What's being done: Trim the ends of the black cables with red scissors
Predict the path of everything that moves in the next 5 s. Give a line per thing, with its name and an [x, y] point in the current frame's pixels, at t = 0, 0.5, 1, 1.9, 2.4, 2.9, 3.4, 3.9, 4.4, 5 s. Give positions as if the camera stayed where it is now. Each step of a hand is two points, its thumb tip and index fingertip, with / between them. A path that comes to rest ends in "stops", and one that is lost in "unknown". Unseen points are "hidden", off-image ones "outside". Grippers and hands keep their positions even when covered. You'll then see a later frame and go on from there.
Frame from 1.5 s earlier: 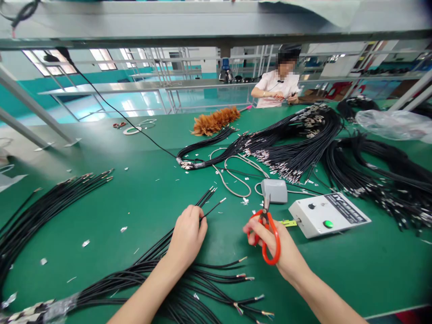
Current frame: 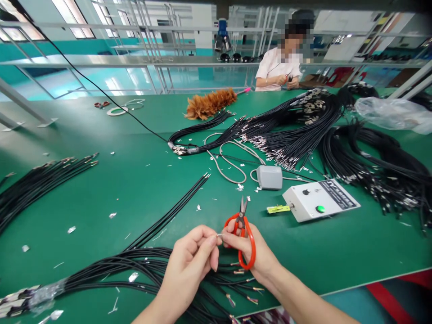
red scissors: [242, 234] [240, 232] [237, 228] [248, 227] [263, 256] [253, 259] [251, 261] [246, 259] [242, 255] [249, 259]
left hand: [222, 232]/[220, 246] [224, 236]/[222, 256] [218, 235]/[215, 255] [222, 230]/[221, 244] [219, 230]/[220, 242] [221, 235]/[223, 248] [219, 234]/[223, 246] [222, 231]/[219, 247] [216, 231]/[214, 247] [223, 240]/[222, 251]
right hand: [222, 235]/[229, 234] [225, 235]/[227, 234] [219, 231]/[224, 230] [227, 225]/[237, 226] [237, 250]/[253, 259] [226, 263]/[254, 263] [227, 258]/[257, 262] [219, 261]/[247, 260] [220, 259]/[245, 256] [223, 269]/[249, 265]

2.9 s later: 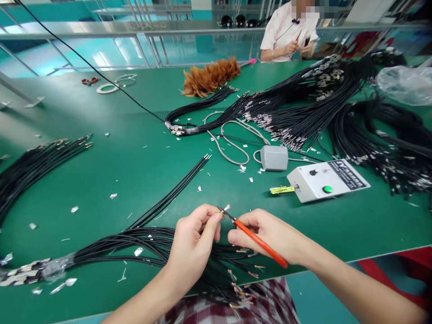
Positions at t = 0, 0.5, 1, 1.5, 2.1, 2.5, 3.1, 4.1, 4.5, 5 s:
red scissors: [254, 237] [252, 239] [247, 237] [242, 233] [250, 236] [255, 236] [259, 237] [249, 227] [238, 236] [252, 231]
black cable: [220, 212] [220, 213] [215, 213] [211, 211] [219, 215] [221, 217] [214, 212] [223, 220] stops
left hand: [221, 215]/[223, 227] [220, 214]/[223, 224] [222, 211]/[219, 226] [216, 210]/[214, 226] [223, 219]/[222, 229] [223, 223]/[226, 228] [215, 213]/[217, 222] [223, 221]/[221, 239] stops
right hand: [227, 241]/[255, 240] [227, 236]/[257, 239] [220, 238]/[248, 238] [220, 237]/[246, 234] [223, 246]/[250, 243] [227, 243]/[254, 245] [234, 239]/[261, 240] [235, 219]/[238, 225] [237, 222]/[232, 230] [237, 217]/[240, 225]

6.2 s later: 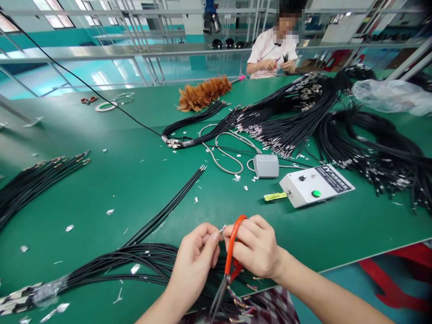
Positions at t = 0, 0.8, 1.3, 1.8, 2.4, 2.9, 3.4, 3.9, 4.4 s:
red scissors: [229, 263] [226, 262] [236, 238] [239, 252] [237, 242] [245, 204] [257, 222] [241, 238] [261, 224]
black cable: [220, 232] [221, 253] [228, 272] [226, 272] [222, 254] [214, 222] [220, 226] [224, 231] [222, 231]
left hand: [223, 228]/[220, 246] [229, 254]/[232, 263] [224, 269]/[229, 286] [220, 270]/[232, 280] [214, 255]/[225, 260] [220, 224]/[220, 227] [220, 227]/[223, 235] [224, 233]/[229, 241] [229, 231]/[231, 239]
right hand: [229, 244]/[229, 251] [239, 246]/[233, 251] [231, 273]/[233, 254] [235, 283]/[237, 261] [230, 269]/[233, 252] [241, 205]/[244, 206] [236, 228]/[250, 227] [242, 232]/[236, 237] [241, 222]/[248, 224]

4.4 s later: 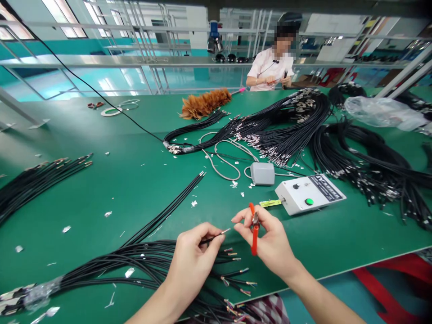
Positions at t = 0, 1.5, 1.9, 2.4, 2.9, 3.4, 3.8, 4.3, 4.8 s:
red scissors: [255, 228] [249, 226] [259, 248] [251, 268] [247, 265] [259, 261] [253, 196] [228, 174] [235, 200]
black cable: [217, 235] [222, 229] [218, 228] [217, 228] [215, 230] [216, 245] [195, 245] [184, 239] [190, 188]
left hand: [224, 235]/[225, 243] [220, 230]/[222, 235] [217, 224]/[216, 230] [216, 225]/[215, 230] [216, 227]/[215, 234] [213, 218]/[213, 232] [196, 242]/[194, 258] [180, 237]/[187, 241] [175, 205]/[179, 210]
right hand: [236, 226]/[242, 228] [228, 229]/[239, 224] [250, 230]/[244, 262] [235, 242]/[247, 295] [234, 242]/[243, 286] [248, 242]/[258, 287] [250, 180]/[234, 200] [217, 164]/[214, 162] [229, 185]/[219, 194]

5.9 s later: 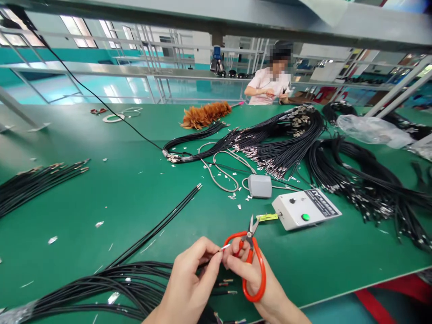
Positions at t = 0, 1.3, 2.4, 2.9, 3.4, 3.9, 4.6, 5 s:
red scissors: [248, 256] [249, 257] [252, 252] [251, 255] [249, 254] [246, 252] [258, 251] [249, 240]
right hand: [229, 258]/[235, 254] [226, 256]/[233, 252] [232, 251]/[236, 250] [231, 255]/[237, 250] [232, 255]/[237, 253] [227, 250]/[231, 250] [230, 250]/[245, 246] [222, 245]/[235, 238]

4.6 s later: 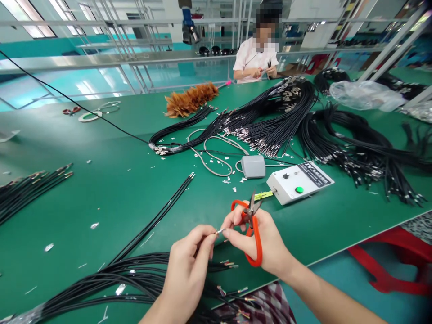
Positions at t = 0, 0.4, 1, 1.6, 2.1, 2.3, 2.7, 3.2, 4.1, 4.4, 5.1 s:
red scissors: [251, 229] [242, 220] [240, 249] [241, 244] [239, 247] [238, 246] [234, 246] [232, 247] [243, 250] [246, 252] [227, 252]
black cable: [216, 233] [210, 230] [207, 226] [208, 226] [208, 227] [204, 226] [200, 227] [201, 230] [209, 232] [207, 230] [214, 246]
left hand: [215, 235]/[218, 245] [216, 229]/[213, 241] [212, 224]/[212, 236] [215, 225]/[212, 237] [215, 226]/[213, 238] [209, 224]/[209, 236] [205, 224]/[206, 238] [205, 228]/[205, 243] [218, 232]/[211, 242] [214, 229]/[208, 239] [228, 259]/[225, 274]
right hand: [223, 232]/[238, 226] [214, 229]/[228, 220] [217, 251]/[245, 255] [214, 253]/[245, 250] [214, 252]/[245, 251] [216, 250]/[245, 256] [211, 254]/[241, 253] [210, 254]/[238, 250] [219, 255]/[248, 257] [223, 255]/[253, 257] [237, 248]/[230, 252]

